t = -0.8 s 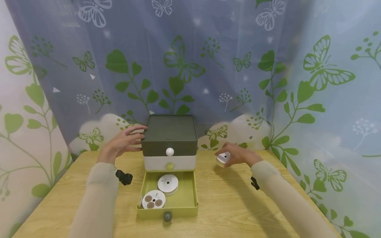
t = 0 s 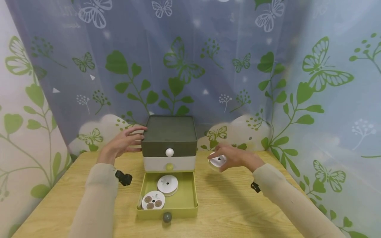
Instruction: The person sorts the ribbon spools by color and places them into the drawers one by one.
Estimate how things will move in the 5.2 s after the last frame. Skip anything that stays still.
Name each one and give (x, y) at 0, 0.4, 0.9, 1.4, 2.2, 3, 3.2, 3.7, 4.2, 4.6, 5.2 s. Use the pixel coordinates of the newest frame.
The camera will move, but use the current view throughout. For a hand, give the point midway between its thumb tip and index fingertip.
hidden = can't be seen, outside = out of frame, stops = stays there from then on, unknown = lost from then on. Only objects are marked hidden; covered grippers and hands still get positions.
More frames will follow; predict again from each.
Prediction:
white ribbon spool: (218, 161) (214, 162) (210, 165) (205, 168) (193, 174) (185, 182) (184, 184) (182, 193) (182, 195) stops
right hand: (212, 163) (209, 166) (205, 168) (200, 172) (190, 178) (183, 186) (181, 188) (179, 196) (180, 197) stops

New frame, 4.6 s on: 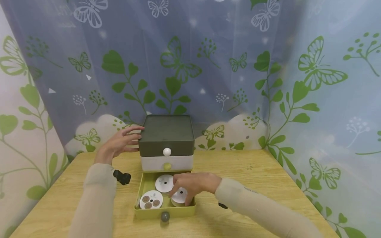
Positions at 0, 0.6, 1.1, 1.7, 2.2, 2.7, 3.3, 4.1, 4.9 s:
white ribbon spool: (180, 194) (178, 196) (178, 197) (179, 196) (179, 196) (179, 196) (179, 196) (181, 192) (181, 182)
yellow-green drawer with dark knob: (166, 196) (166, 196) (166, 196) (166, 196) (166, 196) (166, 196) (165, 196) (167, 193) (167, 187)
right hand: (178, 198) (177, 199) (177, 197) (171, 196) (169, 206) (167, 216) (168, 216) (170, 210) (169, 197)

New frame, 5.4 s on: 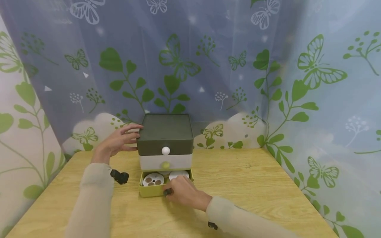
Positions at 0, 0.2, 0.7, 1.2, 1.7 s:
right hand: (167, 189) (166, 187) (166, 184) (166, 183) (166, 180)

